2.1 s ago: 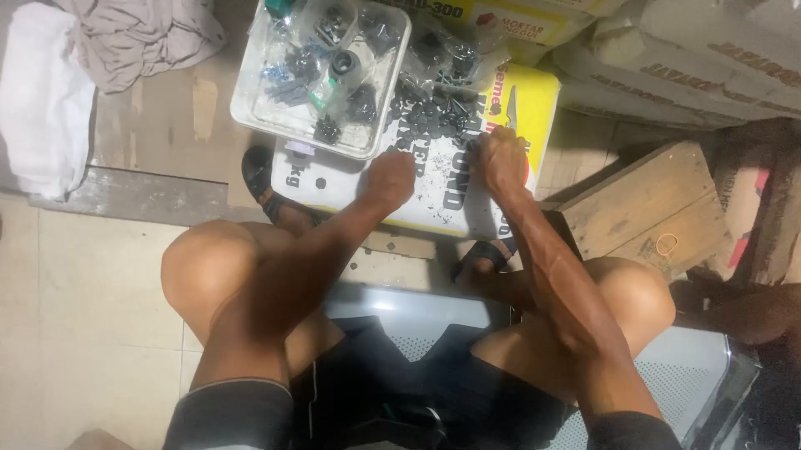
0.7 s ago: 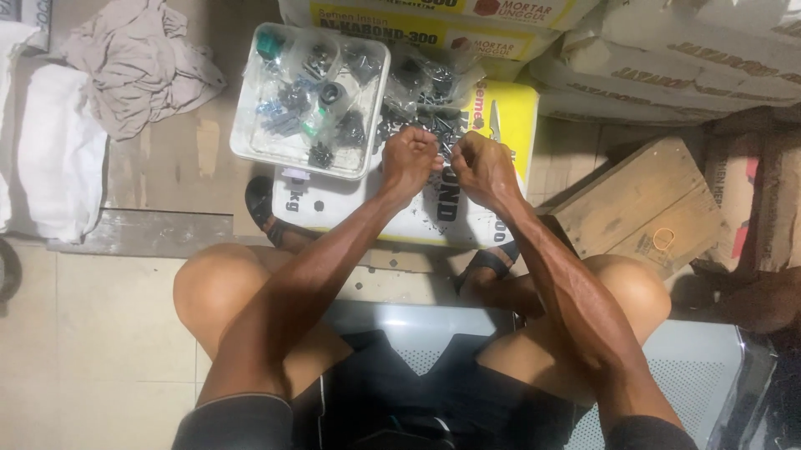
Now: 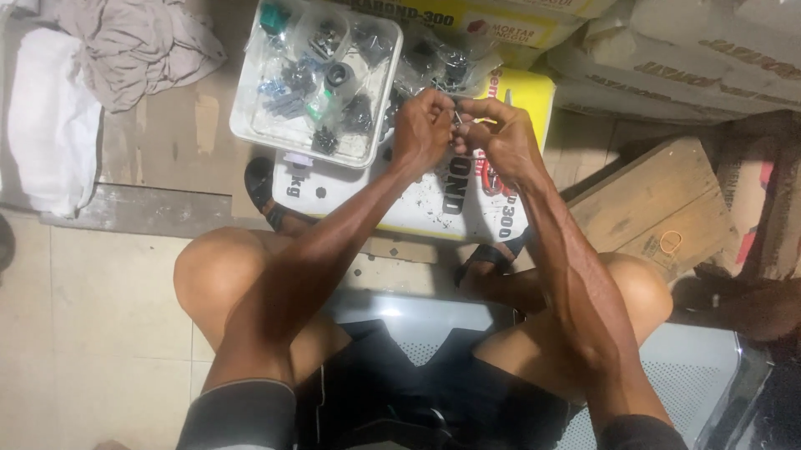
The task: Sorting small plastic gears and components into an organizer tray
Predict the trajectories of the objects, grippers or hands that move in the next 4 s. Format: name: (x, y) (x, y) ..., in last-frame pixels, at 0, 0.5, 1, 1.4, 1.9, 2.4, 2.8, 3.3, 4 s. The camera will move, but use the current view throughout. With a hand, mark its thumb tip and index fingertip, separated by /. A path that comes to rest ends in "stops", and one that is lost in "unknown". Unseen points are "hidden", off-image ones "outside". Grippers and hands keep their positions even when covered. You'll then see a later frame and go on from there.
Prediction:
small black plastic part: hidden hidden hidden hidden (430, 137) (470, 140) (464, 126) hidden hidden
left hand: (452, 117)/(460, 112) (434, 161)/(432, 154) (398, 176)/(398, 176) (404, 149)/(406, 143) (442, 133)/(449, 132) (465, 149)/(471, 151) (460, 129)/(468, 124) (420, 164)/(420, 163) (406, 148)/(407, 133)
right hand: (458, 129)/(456, 109) (456, 143)/(460, 135) (495, 173)/(503, 171) (500, 181)/(501, 174) (480, 154)/(477, 153) (478, 143)/(474, 150) (467, 129)/(463, 127) (501, 139)/(499, 138) (493, 154)/(489, 151)

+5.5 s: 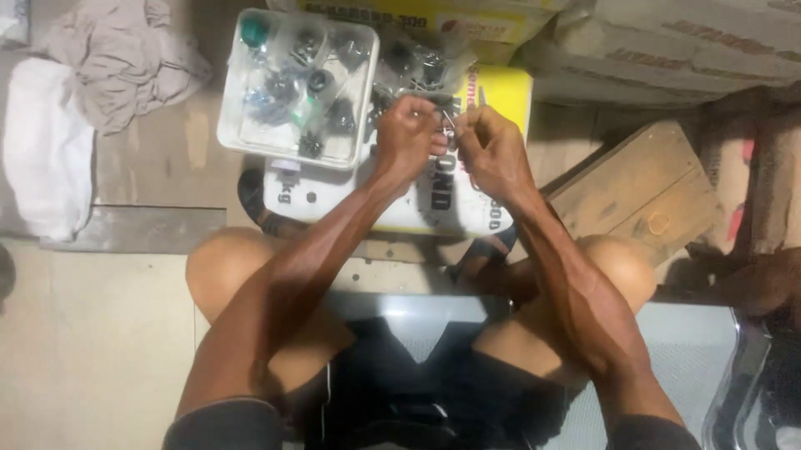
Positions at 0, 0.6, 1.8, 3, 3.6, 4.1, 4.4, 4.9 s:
left hand: (431, 118)/(429, 109) (436, 112)/(438, 106) (440, 131)/(449, 127) (395, 157)/(390, 149) (424, 136)/(427, 131) (426, 129)/(428, 121) (428, 132)/(431, 124) (434, 141)/(442, 138)
right hand: (462, 131)/(454, 131) (466, 127)/(456, 131) (456, 125)/(452, 123) (501, 158)/(497, 161) (464, 141)/(457, 142) (455, 137)/(451, 141) (453, 142)/(449, 146) (443, 140)/(436, 143)

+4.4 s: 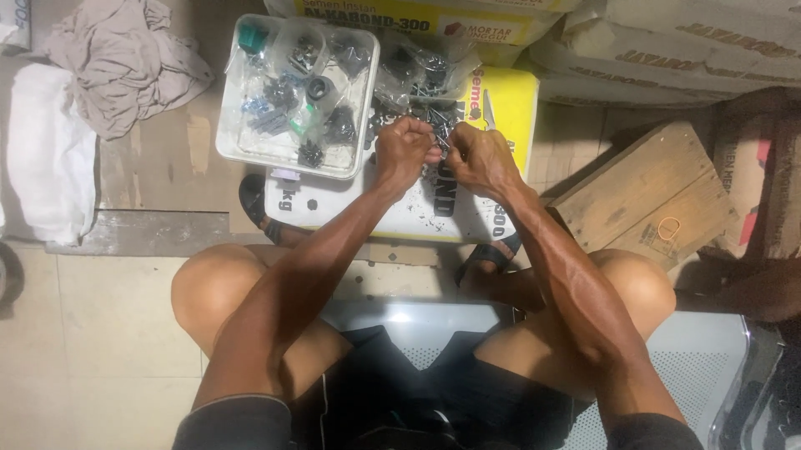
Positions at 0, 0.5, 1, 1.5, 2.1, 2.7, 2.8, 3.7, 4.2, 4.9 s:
small black plastic part: hidden hidden hidden hidden hidden hidden hidden (439, 145) (446, 143) (412, 152)
left hand: (428, 138)/(432, 130) (436, 146)/(443, 143) (431, 134)/(443, 130) (443, 183)/(440, 174) (446, 188)/(445, 187) (402, 174)/(403, 167) (394, 163)/(400, 153) (427, 138)/(426, 129) (443, 145)/(448, 139) (410, 165)/(409, 151)
right hand: (455, 148)/(450, 152) (444, 146)/(437, 149) (439, 143)/(437, 129) (479, 152)/(486, 152) (495, 185)/(487, 177) (489, 194)/(490, 202) (483, 198)/(487, 205) (456, 157)/(444, 144) (456, 151)/(446, 141) (428, 170)/(420, 149)

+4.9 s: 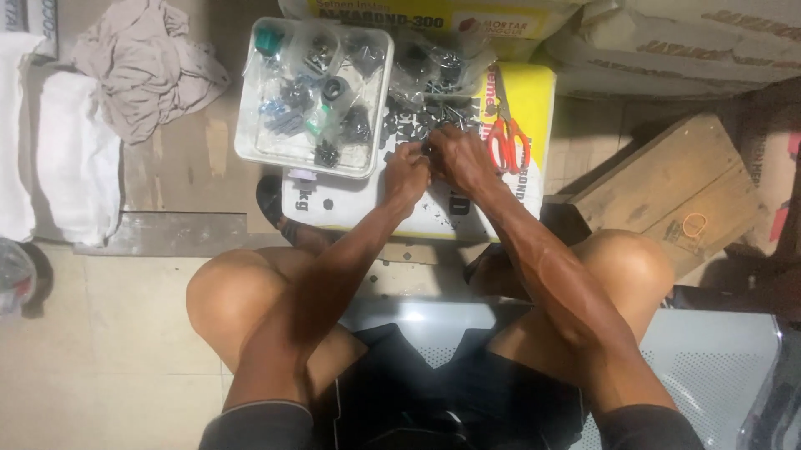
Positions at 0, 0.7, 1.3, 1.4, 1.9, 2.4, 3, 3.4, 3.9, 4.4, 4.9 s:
left hand: (425, 162)/(424, 148) (443, 154)/(443, 139) (456, 148)/(467, 154) (457, 154)/(467, 162) (469, 145)/(464, 141) (414, 150)/(417, 153) (434, 146)/(439, 148) (442, 149)/(443, 133) (449, 152)/(455, 159) (461, 136)/(463, 135) (417, 148)/(417, 151)
right hand: (444, 167)/(435, 147) (481, 157)/(481, 153) (487, 140)/(478, 135) (476, 154)/(467, 150) (473, 151)/(473, 148) (472, 177)/(469, 176) (474, 158)/(471, 150) (464, 146)/(464, 137) (461, 158)/(460, 152) (462, 145)/(461, 140) (457, 173)/(452, 171)

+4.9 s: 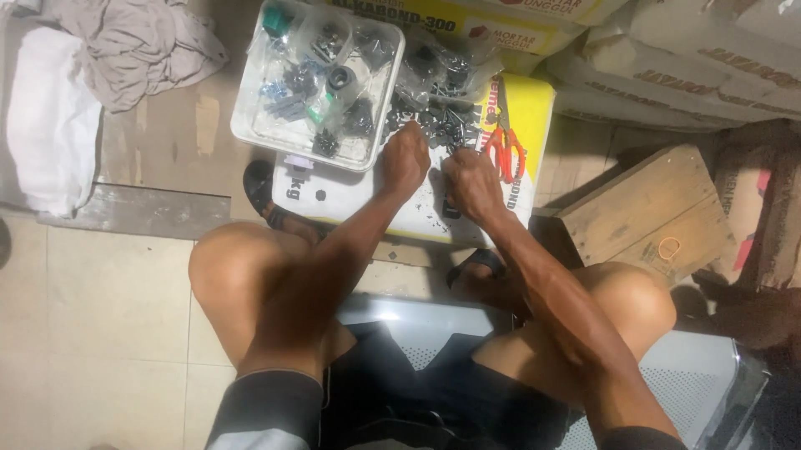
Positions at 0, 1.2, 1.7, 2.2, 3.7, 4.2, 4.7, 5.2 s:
small black plastic part: hidden (468, 143) (453, 156) (453, 148) hidden hidden hidden hidden
left hand: (415, 147)/(415, 150) (454, 150)/(461, 149) (446, 160)/(446, 171) (447, 144)/(450, 147) (429, 155)/(430, 153) (436, 157)/(441, 156) (451, 160)/(474, 138) (453, 156)/(455, 162)
right hand: (453, 176)/(448, 173) (478, 151)/(474, 134) (457, 165)/(453, 156) (450, 155)/(457, 150) (472, 159)/(471, 147) (473, 154)/(468, 153) (476, 155)/(470, 151) (478, 143)/(478, 130)

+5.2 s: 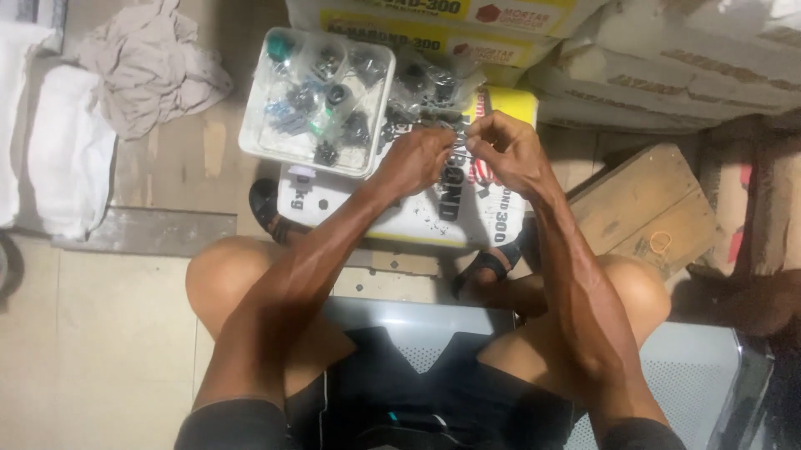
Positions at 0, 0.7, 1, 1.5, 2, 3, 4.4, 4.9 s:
small black plastic part: hidden hidden hidden hidden hidden (461, 128) (457, 144) hidden
left hand: (445, 157)/(447, 163) (453, 130)/(457, 131) (451, 131)/(455, 134) (415, 149)/(418, 149) (433, 167)/(435, 170) (447, 134)/(454, 133) (447, 145)/(447, 146) (423, 149)/(420, 142)
right hand: (467, 143)/(466, 131) (473, 134)/(476, 127) (456, 143)/(463, 135) (463, 171)/(461, 167) (460, 170)/(457, 166) (468, 134)/(470, 120) (451, 153)/(461, 156) (455, 183)/(457, 175)

